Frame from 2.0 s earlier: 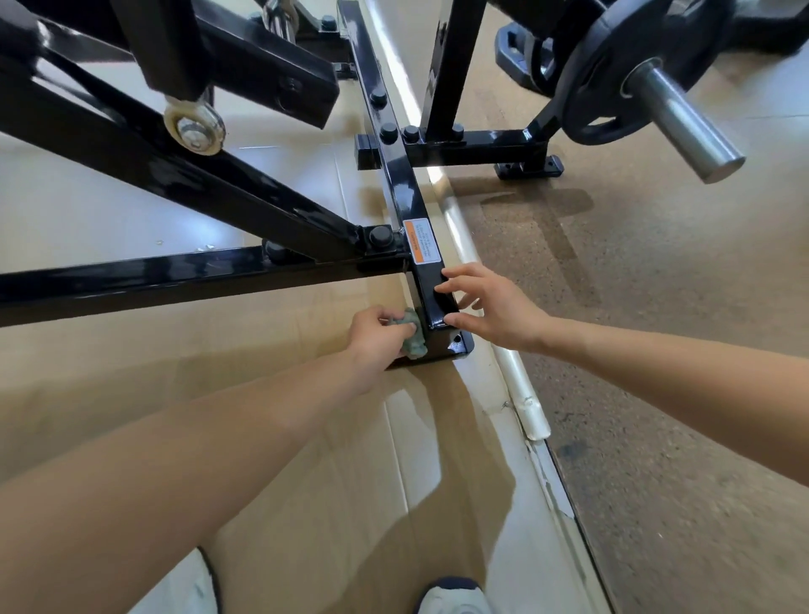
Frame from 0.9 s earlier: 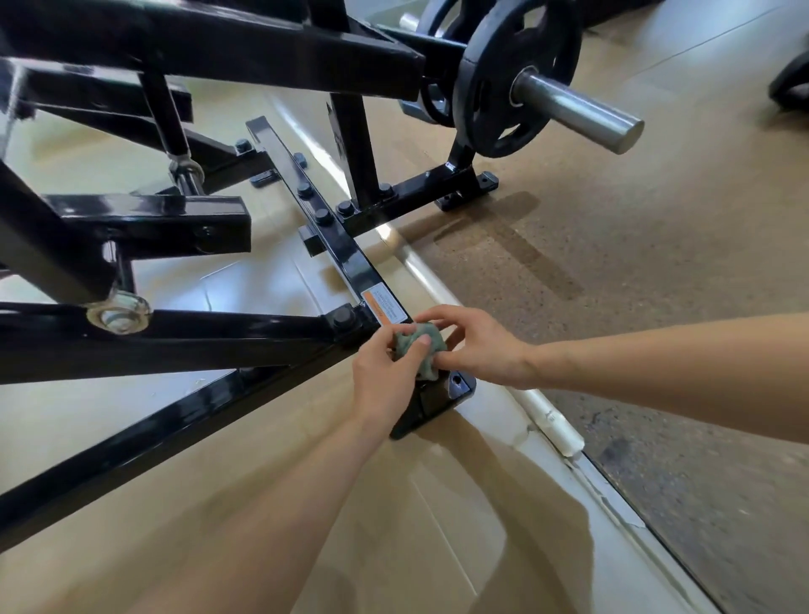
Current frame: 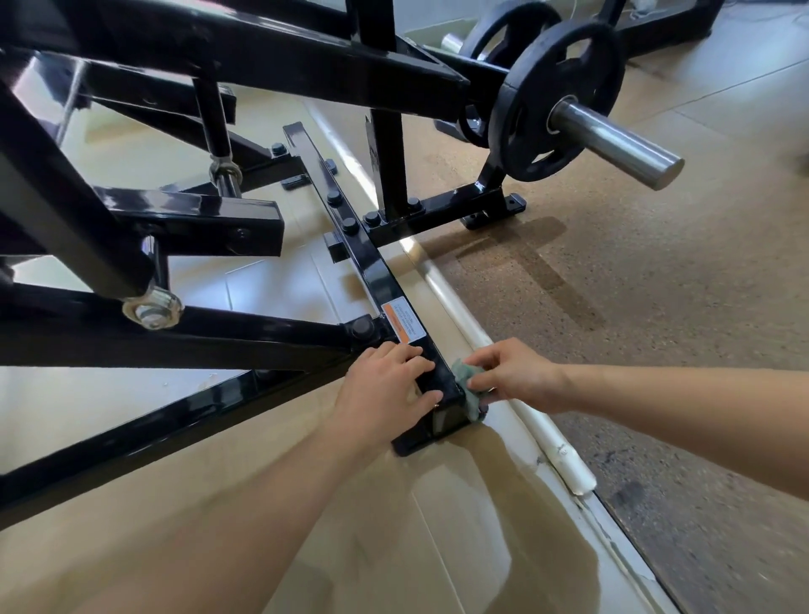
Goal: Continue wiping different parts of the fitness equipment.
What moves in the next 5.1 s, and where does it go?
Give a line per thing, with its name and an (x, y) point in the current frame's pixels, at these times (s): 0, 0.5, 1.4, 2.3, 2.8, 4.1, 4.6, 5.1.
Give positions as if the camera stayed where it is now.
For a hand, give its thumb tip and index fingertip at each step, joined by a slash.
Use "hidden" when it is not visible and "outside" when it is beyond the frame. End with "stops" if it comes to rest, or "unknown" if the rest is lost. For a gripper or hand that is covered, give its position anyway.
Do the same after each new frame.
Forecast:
green cleaning cloth: (469, 387) (407, 304) (358, 237) (362, 253) (362, 246) (455, 210) (417, 53) (284, 25)
left hand: (441, 389)/(433, 359) (367, 351)/(332, 336) (378, 352)/(333, 340) (383, 347)/(336, 347) (382, 349)/(335, 346) (372, 227)/(366, 212) (273, 65)/(236, 32) (272, 105)/(225, 26)
right hand: (470, 388)/(461, 381) (407, 315)/(400, 292) (360, 249)/(356, 236) (371, 264)/(361, 250) (363, 259)/(359, 247) (459, 208)/(453, 199) (406, 59)/(409, 36) (297, 54)/(278, 15)

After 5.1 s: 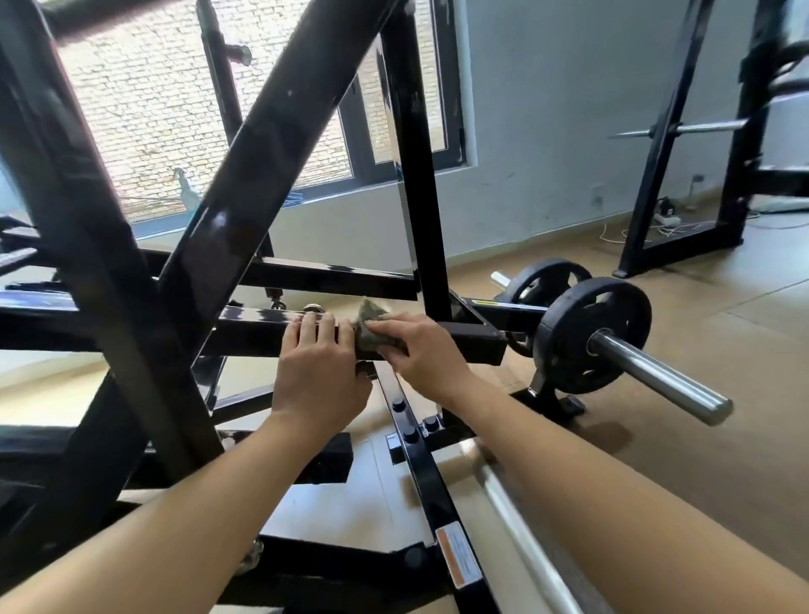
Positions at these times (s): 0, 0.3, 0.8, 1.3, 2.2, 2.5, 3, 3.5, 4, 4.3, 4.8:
green cleaning cloth: (372, 328) (488, 333) (439, 340) (471, 345) (324, 434) (314, 446) (302, 465) (350, 456) (298, 462) (319, 592) (247, 586)
left hand: (357, 377)/(334, 330) (364, 386)/(334, 333) (352, 390)/(337, 327) (362, 395)/(335, 334) (214, 571)/(182, 546) (230, 539)/(209, 499) (228, 526)/(207, 512) (227, 526)/(208, 509) (224, 532)/(208, 505) (215, 562)/(208, 500) outside/(191, 514)
right hand: (378, 344)/(369, 321) (488, 343)/(493, 335) (434, 356)/(444, 340) (477, 354)/(473, 331) (327, 437)/(321, 409) (313, 461)/(310, 440) (301, 470)/(302, 461) (362, 493)/(352, 492) (293, 488)/(294, 482) (306, 576)/(302, 563) (232, 559)/(251, 545)

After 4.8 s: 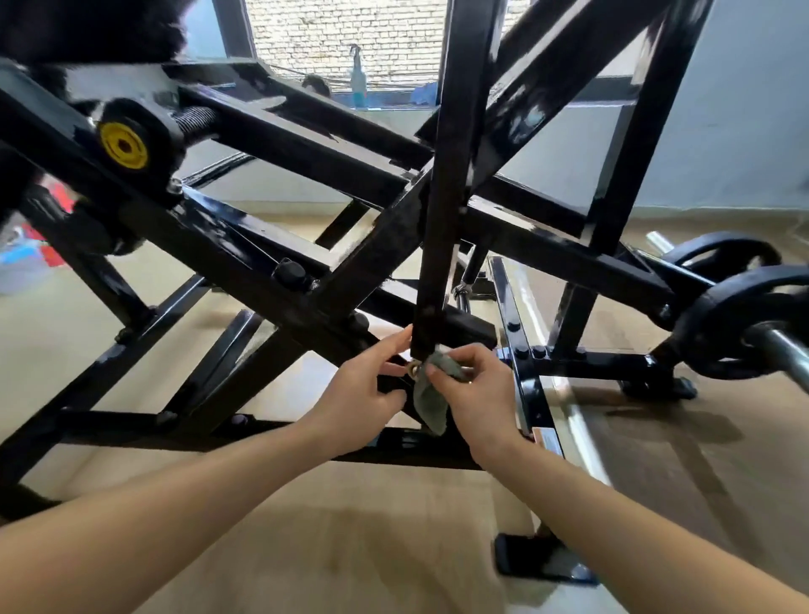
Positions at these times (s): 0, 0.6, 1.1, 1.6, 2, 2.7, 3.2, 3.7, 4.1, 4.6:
green cleaning cloth: (435, 387) (245, 374) (265, 359) (197, 402) (116, 427) (35, 433) outside (56, 406) (114, 352) (74, 388)
left hand: (403, 392)/(421, 324) (244, 349)/(250, 351) (247, 348)/(258, 331) (182, 412)/(204, 393) (100, 442)/(101, 418) (22, 460)/(9, 429) outside (45, 408)/(56, 401) (99, 361)/(112, 348) (71, 393)/(75, 396)
right hand: (428, 367)/(442, 364) (284, 346)/(290, 357) (282, 356)/(282, 343) (202, 408)/(198, 392) (142, 428)/(142, 414) (64, 427)/(55, 412) outside (66, 404)/(69, 391) (120, 358)/(127, 348) (73, 394)/(88, 382)

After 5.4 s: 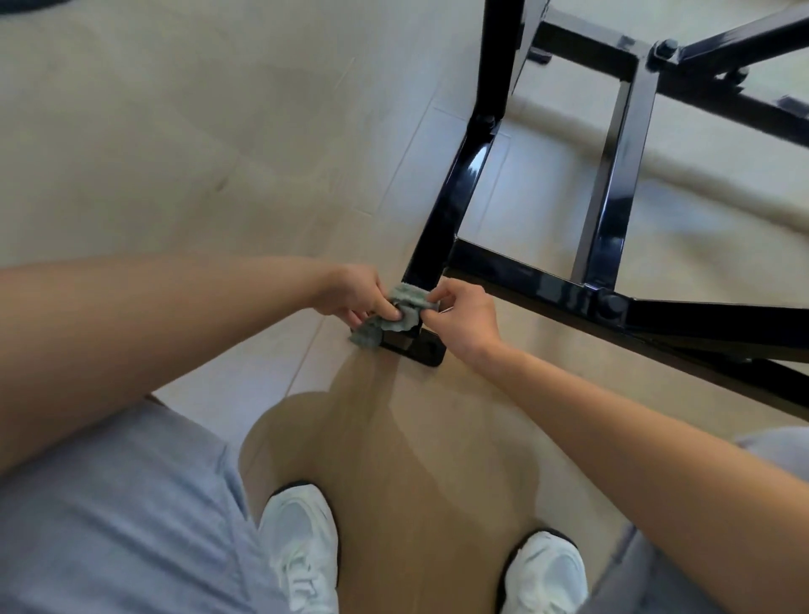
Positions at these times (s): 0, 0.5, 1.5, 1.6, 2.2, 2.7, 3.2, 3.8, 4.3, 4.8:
green cleaning cloth: (398, 311) (389, 321) (462, 262) (464, 250) (510, 240) (633, 225) (591, 246) (598, 202) (608, 161) (605, 176)
left hand: (399, 317)/(390, 320) (398, 311)/(393, 298) (449, 227)/(451, 224) (457, 214)/(454, 202) (524, 191)/(521, 191) (611, 211)/(609, 209) (553, 233)/(575, 223) (475, 200)/(480, 158) (480, 197)/(477, 163) (485, 190)/(476, 165)
right hand: (424, 311)/(427, 301) (410, 340)/(425, 336) (517, 245)/(518, 242) (512, 232)/(519, 240) (557, 215)/(567, 217) (658, 250)/(661, 248) (584, 271)/(600, 235) (590, 221)/(613, 190) (601, 176)/(622, 150) (594, 192)/(619, 169)

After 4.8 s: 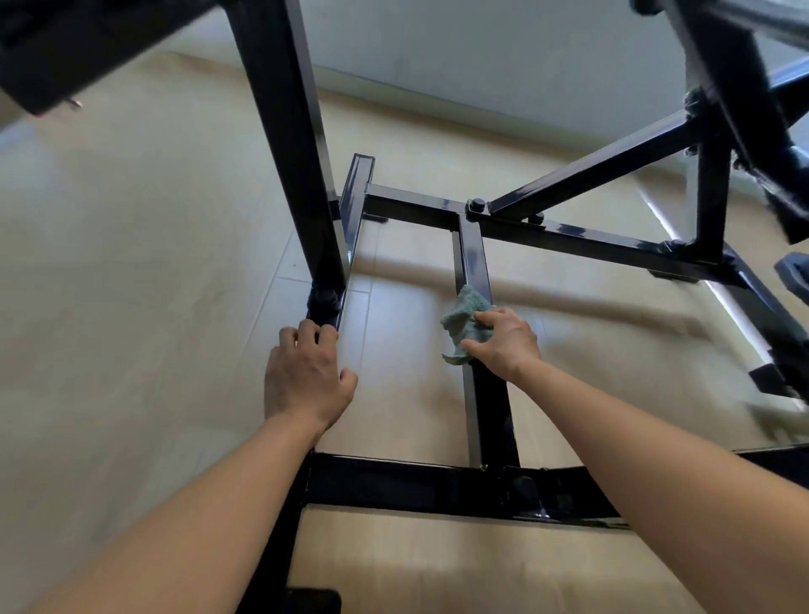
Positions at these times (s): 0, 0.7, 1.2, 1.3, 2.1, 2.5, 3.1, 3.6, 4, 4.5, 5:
green cleaning cloth: (465, 323) (461, 269) (461, 284) (464, 300) (464, 290) (467, 334) (473, 295) (491, 369) (403, 348) (336, 237) (267, 92)
left hand: (342, 371)/(326, 343) (341, 289)/(309, 294) (342, 287)/(309, 295) (342, 288)/(309, 296) (339, 292)/(310, 297) (339, 292)/(308, 297) (337, 290)/(312, 298) (344, 307)/(318, 293) (355, 305)/(350, 299) (300, 206)/(301, 205) (225, 86)/(218, 72)
right hand: (461, 341)/(476, 313) (458, 283)/(468, 262) (460, 304)/(472, 272) (461, 323)/(472, 284) (457, 319)/(469, 283) (461, 366)/(463, 335) (459, 317)/(483, 284) (489, 393)/(493, 359) (388, 324)/(383, 311) (346, 221)/(341, 189) (281, 59)/(291, 48)

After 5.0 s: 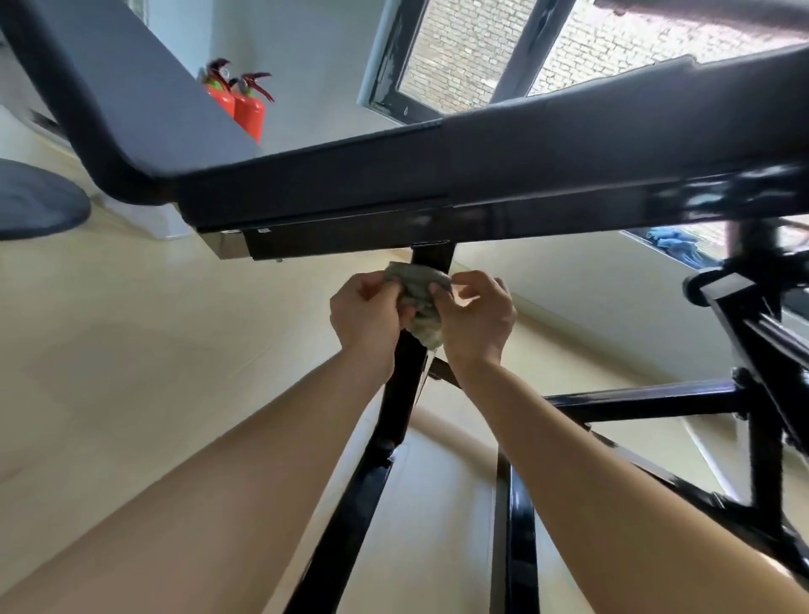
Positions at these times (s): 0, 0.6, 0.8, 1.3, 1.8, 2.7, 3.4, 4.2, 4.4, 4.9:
green cleaning cloth: (420, 300) (414, 337) (402, 379) (395, 411) (438, 312) (652, 242) (484, 255) (379, 268) (386, 262) (264, 249)
left hand: (392, 288)/(393, 281) (407, 318)/(399, 325) (400, 366)/(390, 367) (384, 396)/(383, 390) (419, 312)/(443, 307) (443, 334)/(421, 301) (420, 325)/(413, 301) (379, 257)/(376, 276) (386, 256)/(387, 262) (279, 263)/(265, 255)
right hand: (436, 285)/(448, 283) (430, 328)/(434, 328) (417, 373)/(423, 371) (407, 410)/(412, 407) (433, 327)/(446, 315) (671, 228)/(672, 232) (481, 251)/(479, 251) (427, 295)/(455, 261) (433, 298)/(454, 262) (444, 297)/(454, 264)

